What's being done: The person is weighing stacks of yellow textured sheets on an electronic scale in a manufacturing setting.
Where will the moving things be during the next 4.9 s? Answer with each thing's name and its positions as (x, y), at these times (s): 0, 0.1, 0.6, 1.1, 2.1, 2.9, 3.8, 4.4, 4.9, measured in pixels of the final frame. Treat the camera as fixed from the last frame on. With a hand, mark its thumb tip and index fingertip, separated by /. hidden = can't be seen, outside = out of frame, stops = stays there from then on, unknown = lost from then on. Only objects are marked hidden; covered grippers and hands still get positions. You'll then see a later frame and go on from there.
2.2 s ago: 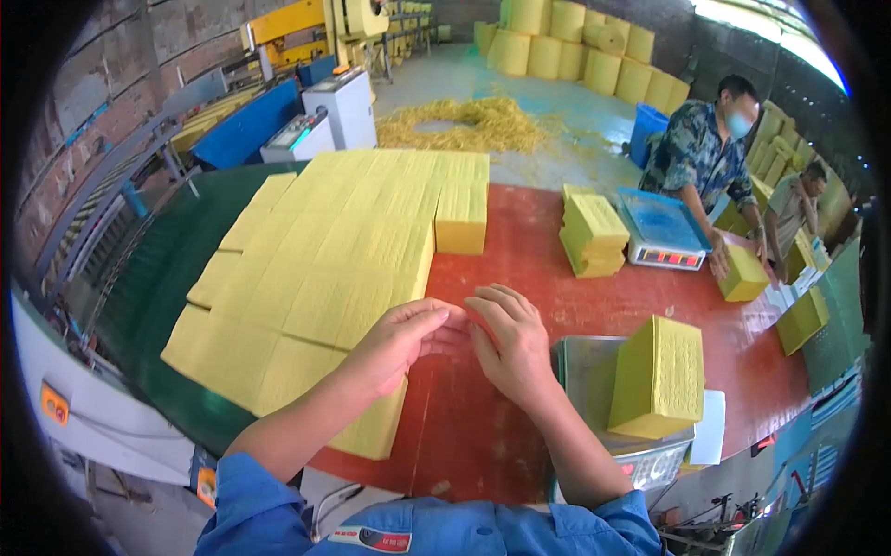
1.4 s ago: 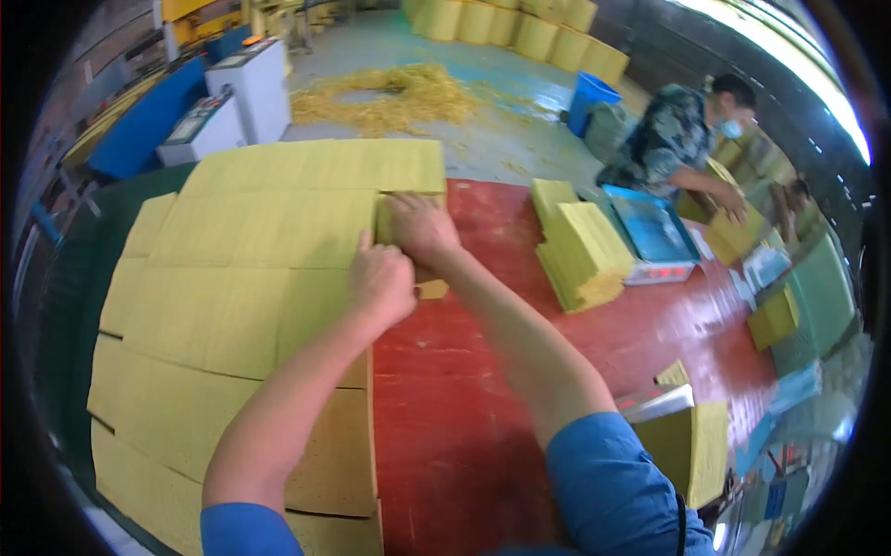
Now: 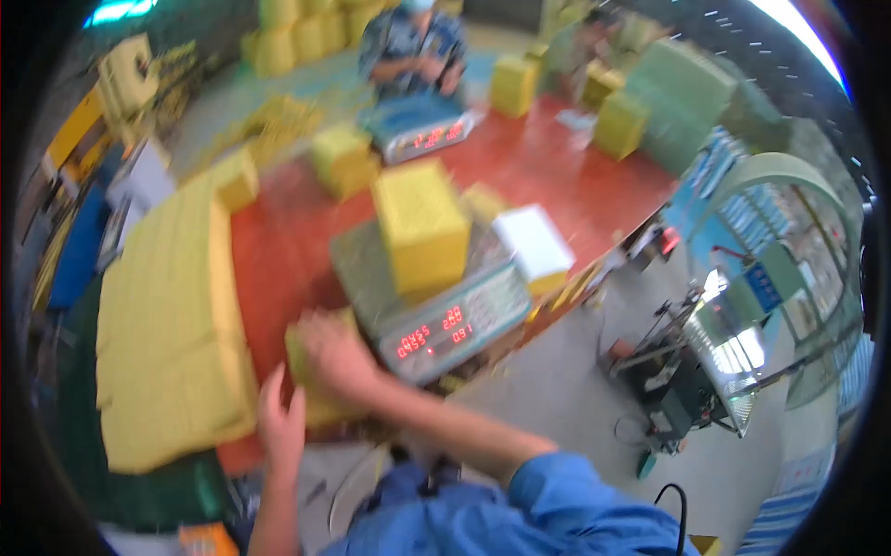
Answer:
stack of yellow embossed sheets: (420, 227) (420, 227) (420, 227) (420, 227) (420, 227) (420, 227) (424, 263) (423, 250) (424, 246)
stack of yellow embossed sheets: (329, 368) (326, 366) (325, 404) (335, 396) (297, 388) (409, 169) stops
left hand: (298, 393)/(282, 369) (311, 382)/(294, 355) (328, 417)/(322, 403) (323, 412)/(318, 389) (263, 428)/(285, 391) (369, 157)/(377, 188) (357, 216)/(366, 207) (364, 210)/(373, 200) (332, 274)/(345, 251)
right hand: (314, 359)/(301, 325) (329, 347)/(318, 315) (373, 408)/(364, 377) (397, 402)/(392, 399) (376, 386)/(369, 352) (455, 173)/(439, 180) (457, 193)/(442, 187) (456, 183)/(432, 189) (516, 236)/(484, 228)

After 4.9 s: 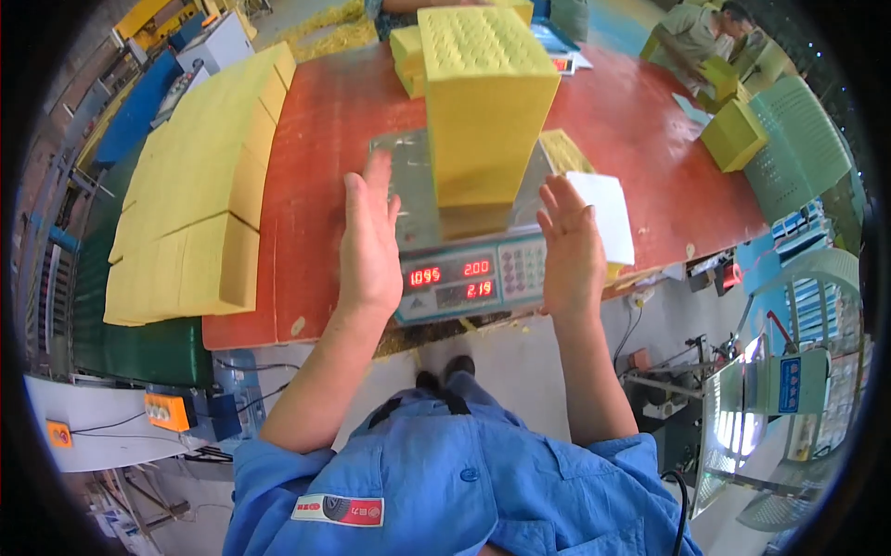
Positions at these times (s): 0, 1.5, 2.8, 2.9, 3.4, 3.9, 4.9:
stack of yellow embossed sheets: (480, 174) (480, 174) (475, 252) (474, 252) (493, 219) (623, 201) (744, 192)
stack of yellow embossed sheets: (487, 76) (487, 76) (470, 148) (471, 146) (430, 154) (661, 156) (750, 159)
left hand: (346, 176)/(382, 151) (346, 135)/(344, 112) (435, 89)/(455, 119) (438, 86)/(455, 118) (391, 120)/(405, 140) (670, 107)/(648, 125) (740, 182)/(753, 157)
right hand: (592, 207)/(559, 180) (623, 196)/(584, 181) (541, 251)/(539, 228) (533, 263)/(525, 245) (515, 263)/(489, 256) (674, 233)/(650, 218) (718, 236)/(718, 234)

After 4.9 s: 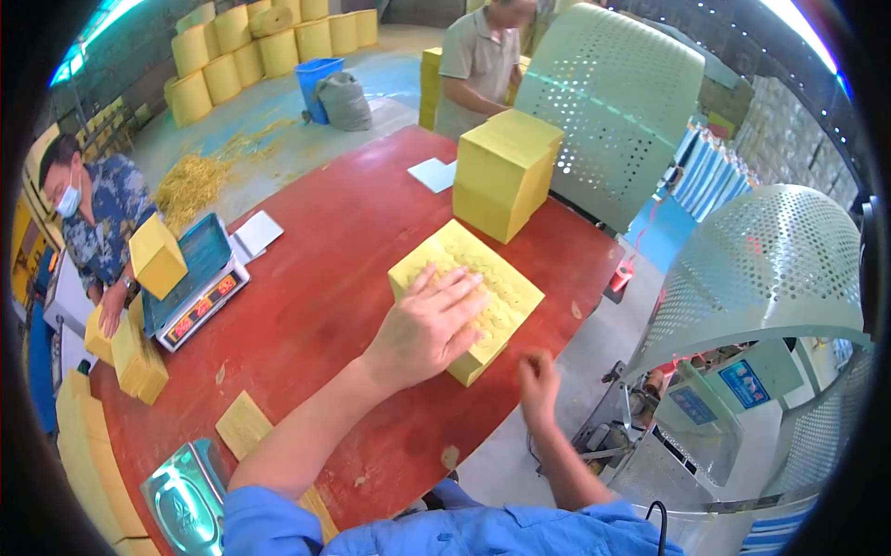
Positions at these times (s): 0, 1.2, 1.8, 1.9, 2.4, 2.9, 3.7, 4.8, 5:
stack of yellow embossed sheets: (476, 366) (473, 249) (466, 238) stops
stack of yellow embossed sheets: (466, 295) (472, 194) (460, 195) stops
stack of yellow embossed sheets: hidden hidden hidden hidden hidden hidden outside outside (162, 544)
left hand: (474, 336)/(480, 276) (470, 230)/(489, 178) (425, 291)/(405, 229) (374, 358)/(338, 295) unknown
right hand: (518, 364)/(518, 359) (468, 275)/(477, 281) (491, 285)/(487, 274) (489, 312)/(480, 294) outside unknown

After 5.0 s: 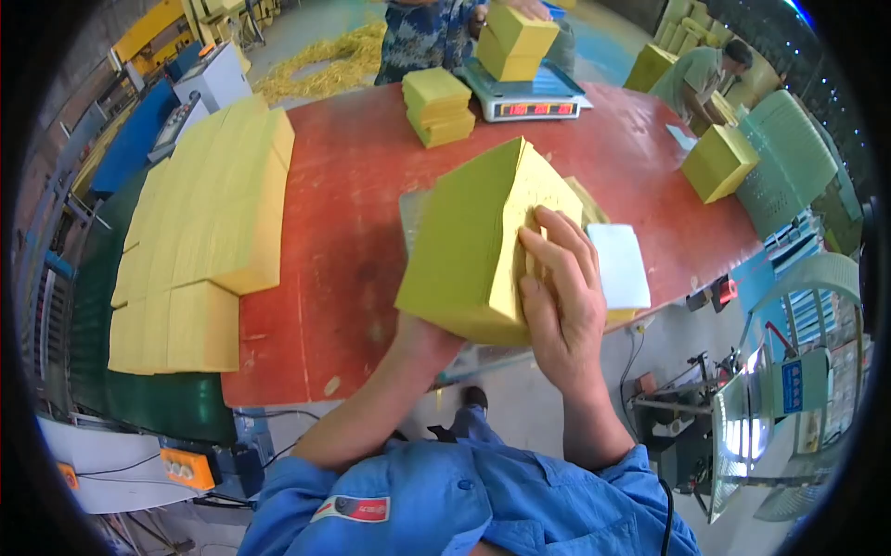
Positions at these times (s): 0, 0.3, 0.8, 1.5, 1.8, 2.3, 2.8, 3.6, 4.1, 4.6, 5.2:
stack of yellow embossed sheets: (484, 243) (505, 200) (506, 185) (501, 213) stops
stack of yellow embossed sheets: (246, 253) (246, 253) (246, 253) (246, 253) (243, 248) (279, 272) (346, 353) (376, 402) (298, 362) (288, 335) (307, 340)
left hand: (431, 258)/(462, 238) (463, 223)/(484, 212) (502, 207)/(499, 187) (277, 255)/(267, 225) (243, 264)/(228, 244) (276, 307)/(264, 288) (322, 365)/(303, 337) (341, 427)/(357, 408) (278, 375)/(308, 355) (283, 358)/(314, 337) (284, 352)/(314, 330)
right hand: (524, 283)/(523, 241) (524, 190)/(519, 171) (505, 225)/(500, 198) (357, 245)/(343, 226) (228, 231)/(222, 211) (267, 265)/(263, 243) (373, 359)/(360, 324) (426, 405)/(419, 390) (509, 306)/(510, 281) (554, 244)/(553, 231) (557, 246)/(554, 235)

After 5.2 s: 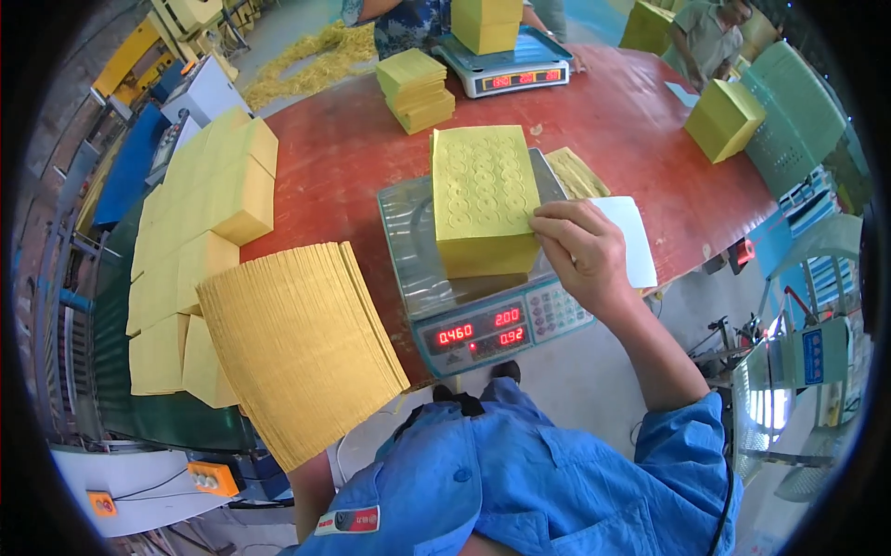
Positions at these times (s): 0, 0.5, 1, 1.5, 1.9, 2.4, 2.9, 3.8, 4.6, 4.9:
stack of yellow embossed sheets: (486, 197) (486, 197) (486, 197) (486, 197) (486, 197) (486, 197) (482, 254) (492, 210) stops
stack of yellow embossed sheets: (302, 350) (301, 356) (306, 314) (477, 116) (477, 135) (487, 137) (473, 141) (477, 119) stops
left hand: (280, 365)/(308, 339) (273, 345)/(300, 319) (254, 315)/(283, 286) (391, 111)/(438, 112) (408, 114)/(437, 128) (411, 116)/(436, 135) (405, 194)/(422, 179) (413, 206)/(414, 182) (342, 445)/(357, 431) (350, 448)/(365, 435)
right hand: (546, 234)/(541, 223) (488, 196)/(488, 182) (441, 163)/(435, 130) (550, 143)/(528, 137) (538, 160)/(519, 152) (536, 167)/(519, 158) (543, 168)/(524, 146) (583, 208)/(550, 190) (558, 408)/(526, 409) (549, 427)/(526, 426)

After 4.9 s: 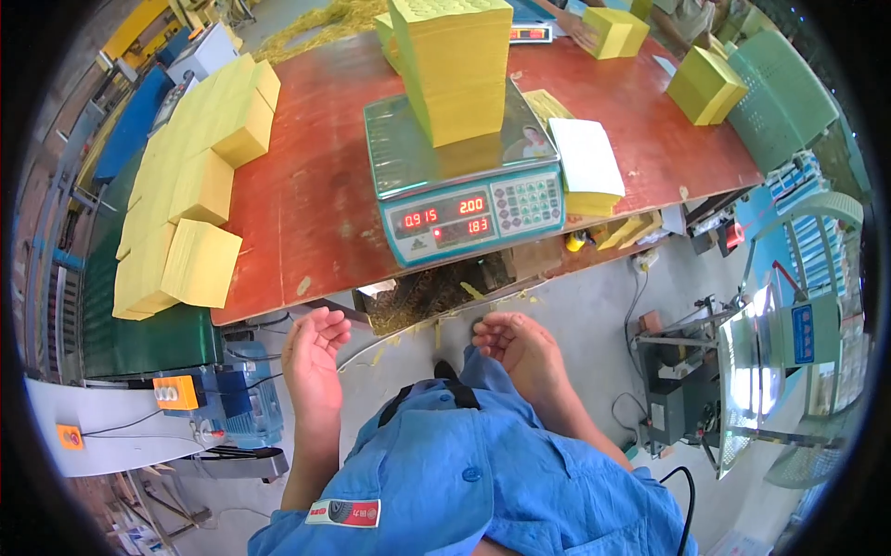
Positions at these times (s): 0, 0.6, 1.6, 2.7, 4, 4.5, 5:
stack of yellow embossed sheets: (464, 114) (464, 114) (464, 114) (464, 114) (464, 114) (466, 128) (473, 178)
stack of yellow embossed sheets: (452, 39) (452, 39) (452, 39) (452, 39) (452, 39) (444, 39) (457, 92)
thin bunch of yellow embossed sheets: hidden hidden hidden (620, 188) (635, 159) stops
left hand: (305, 323)/(323, 313) (338, 153)/(354, 139) (426, 26)/(429, 22) (605, 195)/(601, 156) (374, 100)/(389, 99) (386, 2)/outside (422, 42)/(437, 40)
right hand: (515, 320)/(490, 320) (508, 265)/(486, 268) (519, 193)/(498, 198) (658, 209)/(646, 185) (597, 132)/(581, 110) (498, 69)/(486, 63) (517, 114)/(497, 110)

